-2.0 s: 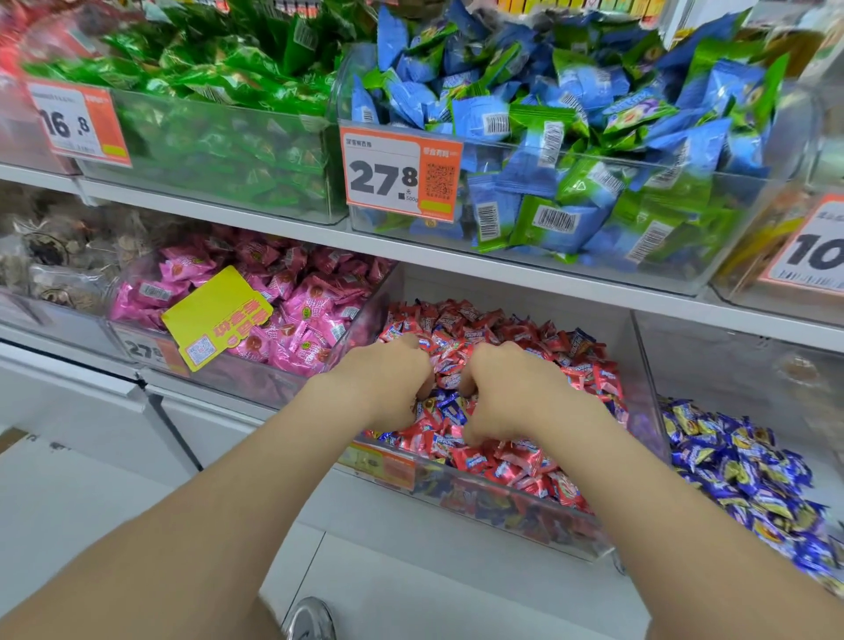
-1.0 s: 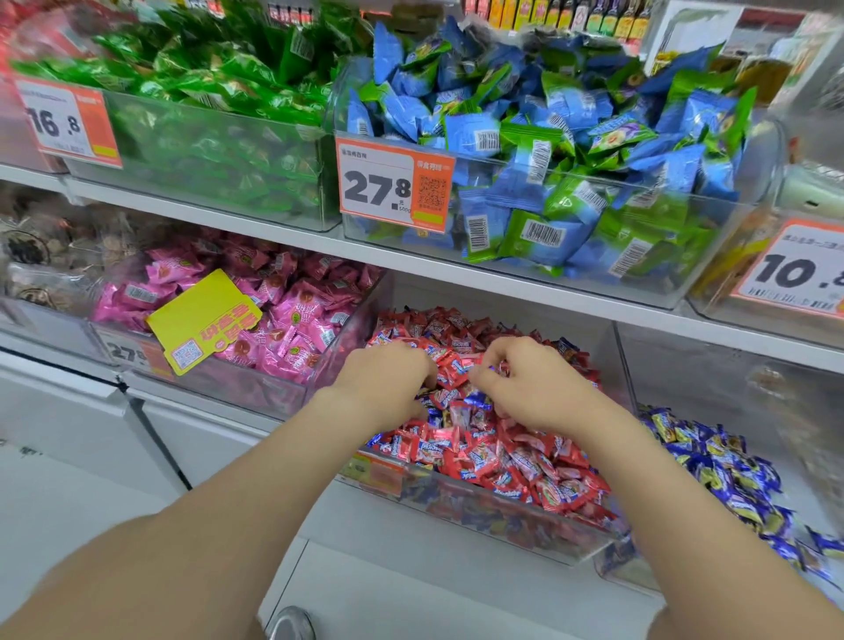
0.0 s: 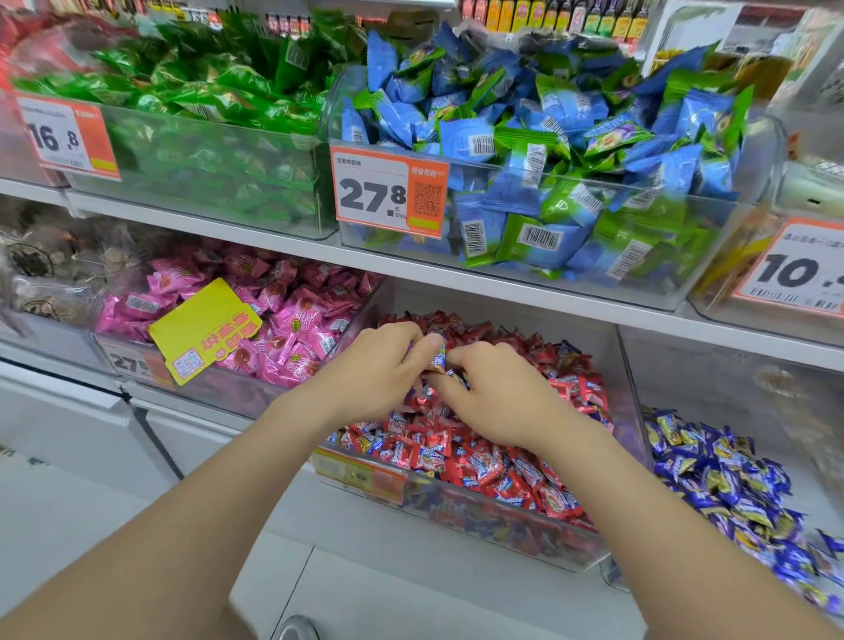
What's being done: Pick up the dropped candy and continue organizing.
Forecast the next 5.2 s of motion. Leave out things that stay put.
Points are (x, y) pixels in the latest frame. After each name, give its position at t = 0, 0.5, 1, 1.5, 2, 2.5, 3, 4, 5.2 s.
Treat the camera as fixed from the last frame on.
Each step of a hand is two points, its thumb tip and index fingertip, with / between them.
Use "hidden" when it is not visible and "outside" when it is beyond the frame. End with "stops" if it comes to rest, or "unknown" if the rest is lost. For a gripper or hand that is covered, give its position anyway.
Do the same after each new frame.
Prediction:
blue wrapped candies: (439, 360) hidden hidden hidden (472, 372) (753, 442) hidden hidden hidden
blue wrapped candies: hidden hidden hidden hidden (596, 379) (790, 453) hidden hidden hidden
left hand: (439, 335)/(415, 365) (422, 354)/(420, 357) (411, 381)/(403, 396) (420, 376)/(407, 364) (509, 372)/(510, 360) (778, 466)/(779, 438) (556, 413)/(556, 406) (431, 455)/(410, 399) (413, 394)/(427, 359)
right hand: (430, 370)/(450, 395) (464, 377)/(457, 369) (493, 419)/(493, 413) (442, 419)/(456, 392) (561, 379)/(549, 383) (800, 429)/(799, 471) (701, 430)/(663, 425) (457, 461)/(453, 376) (515, 375)/(483, 349)

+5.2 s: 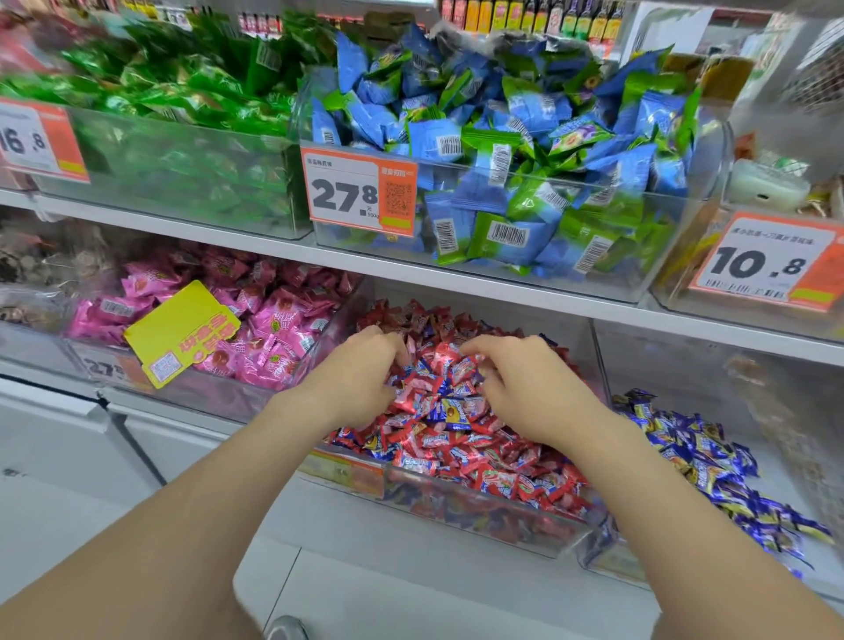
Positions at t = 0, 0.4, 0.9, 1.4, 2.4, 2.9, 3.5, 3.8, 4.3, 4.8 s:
blue wrapped candies: hidden hidden (476, 358) hidden hidden hidden (490, 366) (450, 384) hidden hidden
blue wrapped candies: hidden hidden (414, 378) (417, 390) (367, 396) hidden hidden hidden hidden hidden
left hand: (393, 390)/(406, 356) (419, 412)/(418, 394) (410, 394)/(423, 364) (412, 395)/(418, 374) (390, 432)/(386, 424) (374, 454)/(385, 435) (384, 447)/(382, 445) (403, 382)/(356, 396) (398, 422)/(387, 405) (390, 358)/(401, 357)
right hand: (491, 369)/(460, 344) (436, 430)/(462, 407) (461, 367)/(460, 381) (427, 422)/(444, 408) (401, 404)/(414, 377) (427, 398)/(440, 399) (454, 364)/(475, 372) (424, 382)/(446, 407) (413, 353)/(400, 343) (447, 357)/(480, 369)

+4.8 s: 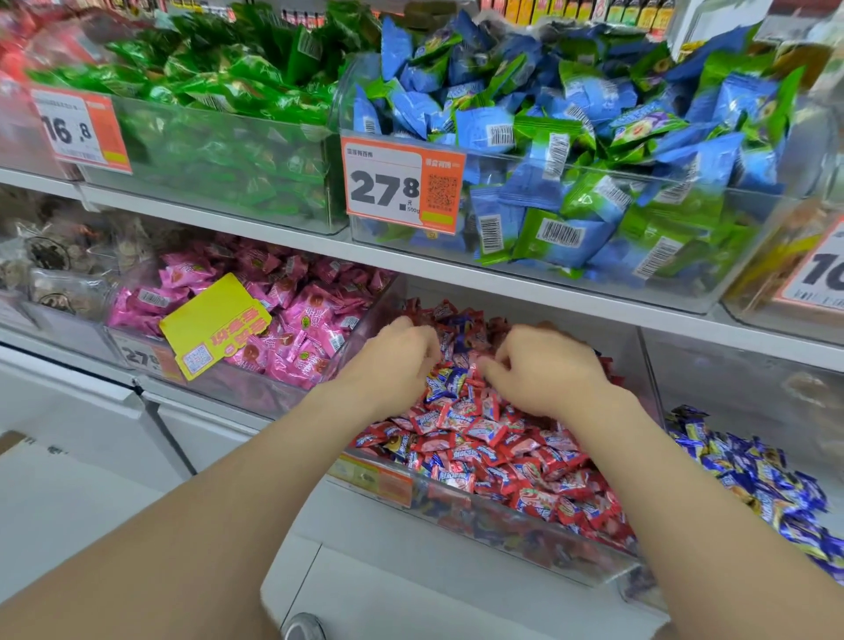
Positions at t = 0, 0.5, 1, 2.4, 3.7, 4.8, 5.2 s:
blue wrapped candies: hidden hidden (515, 346) (518, 372) hidden hidden hidden
left hand: (421, 361)/(433, 360) (432, 373)/(422, 376) (444, 373)/(446, 369) (461, 339)/(448, 347) (694, 488)/(730, 478) (489, 464)/(469, 356) (505, 448)/(501, 351)
right hand: (481, 362)/(516, 376) (448, 342)/(460, 334) (502, 339)/(528, 355) (508, 367)/(524, 403) (677, 514)/(664, 449) (486, 403)/(518, 377) (557, 387)/(530, 369)

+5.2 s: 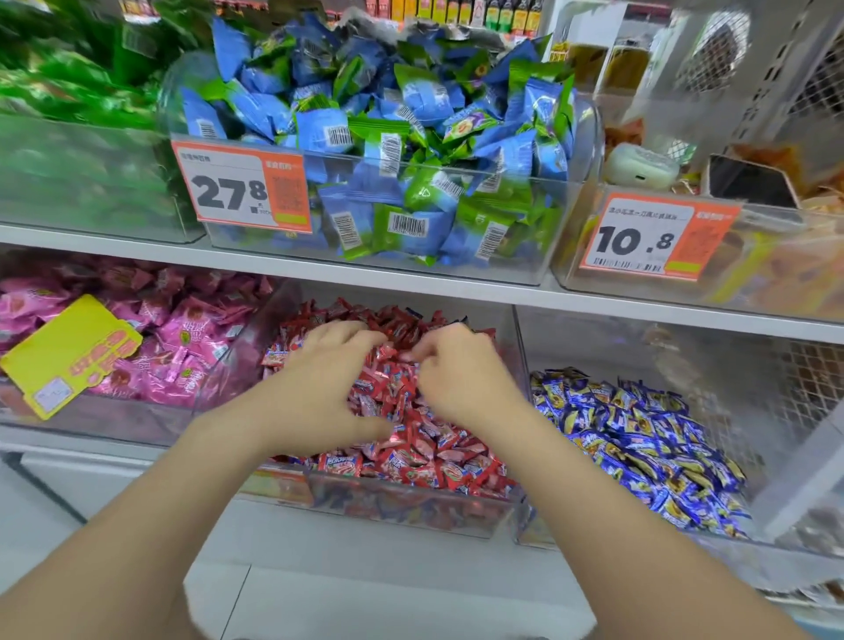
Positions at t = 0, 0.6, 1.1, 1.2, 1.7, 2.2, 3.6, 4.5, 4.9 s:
blue wrapped candies: hidden hidden (477, 362) (485, 359) (516, 353) (531, 356) (582, 384) hidden hidden
blue wrapped candies: hidden hidden hidden hidden (429, 395) hidden (535, 372) hidden hidden
left hand: (393, 429)/(386, 340) (411, 405)/(376, 403) (432, 398)/(432, 402) (437, 414)/(428, 398) (443, 424)/(432, 400) (457, 417)/(453, 375) (553, 384)/(543, 369) (504, 452)/(499, 418) (487, 434)/(482, 418)
right hand: (436, 365)/(415, 353) (460, 405)/(444, 377) (490, 361)/(465, 355) (479, 359)/(466, 355) (480, 359)/(488, 354) (516, 343)/(507, 342) (579, 346)/(615, 392) (555, 381)/(526, 384) (521, 377)/(494, 378)

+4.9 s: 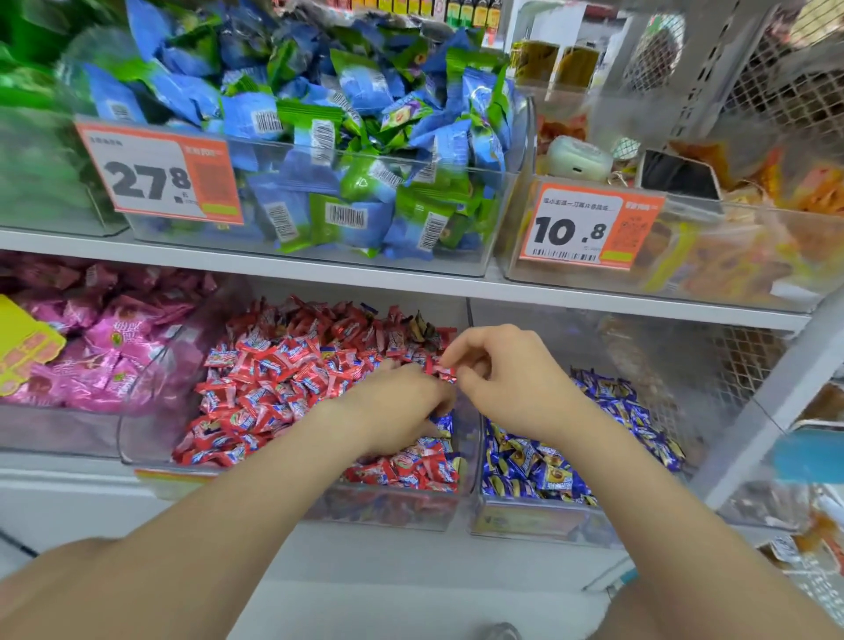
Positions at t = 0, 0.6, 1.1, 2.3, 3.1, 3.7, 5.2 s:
blue wrapped candies: hidden (395, 391) (438, 360) hidden (463, 344) (480, 356) (424, 378)
left hand: (441, 427)/(435, 411) (383, 419)/(379, 391) (415, 417)/(405, 417) (392, 414)/(373, 390) (405, 437)/(387, 410) (381, 386)/(414, 369) (390, 371)/(397, 372)
right hand: (470, 369)/(443, 371) (368, 421)/(377, 387) (442, 367)/(420, 377) (430, 397)/(421, 392) (443, 339)/(461, 363) (449, 335)/(460, 375) (419, 423)/(439, 375)

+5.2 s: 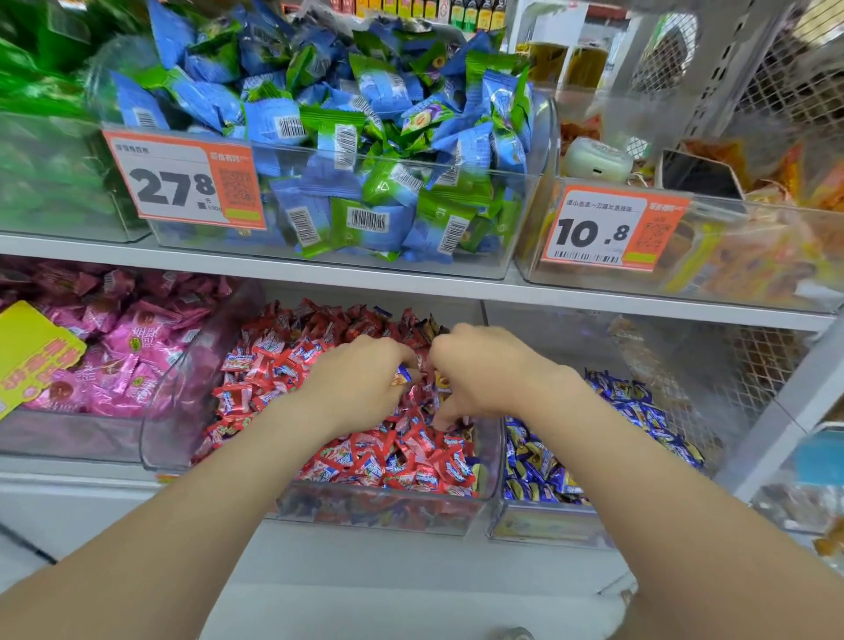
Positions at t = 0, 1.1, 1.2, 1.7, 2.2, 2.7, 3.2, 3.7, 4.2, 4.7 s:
blue wrapped candies: (442, 381) (518, 378) hidden hidden hidden hidden hidden hidden hidden hidden
blue wrapped candy: (401, 377) hidden hidden (373, 372) (407, 362) (574, 388) hidden hidden hidden hidden
left hand: (407, 374)/(414, 375) (409, 407)/(415, 394) (406, 404)/(415, 395) (400, 377)/(390, 392) (436, 357)/(428, 372) (602, 432)/(592, 379) (472, 490)/(478, 486) (412, 443)/(403, 421) (369, 435)/(367, 412) (413, 443)/(363, 435)
right hand: (437, 426)/(457, 378) (519, 384)/(505, 360) (499, 373)/(471, 364) (469, 427)/(453, 417) (491, 377)/(489, 374) (610, 395)/(589, 384) (515, 386)/(490, 396) (440, 452)/(429, 423) (430, 478)/(415, 418) (435, 401)/(420, 377)

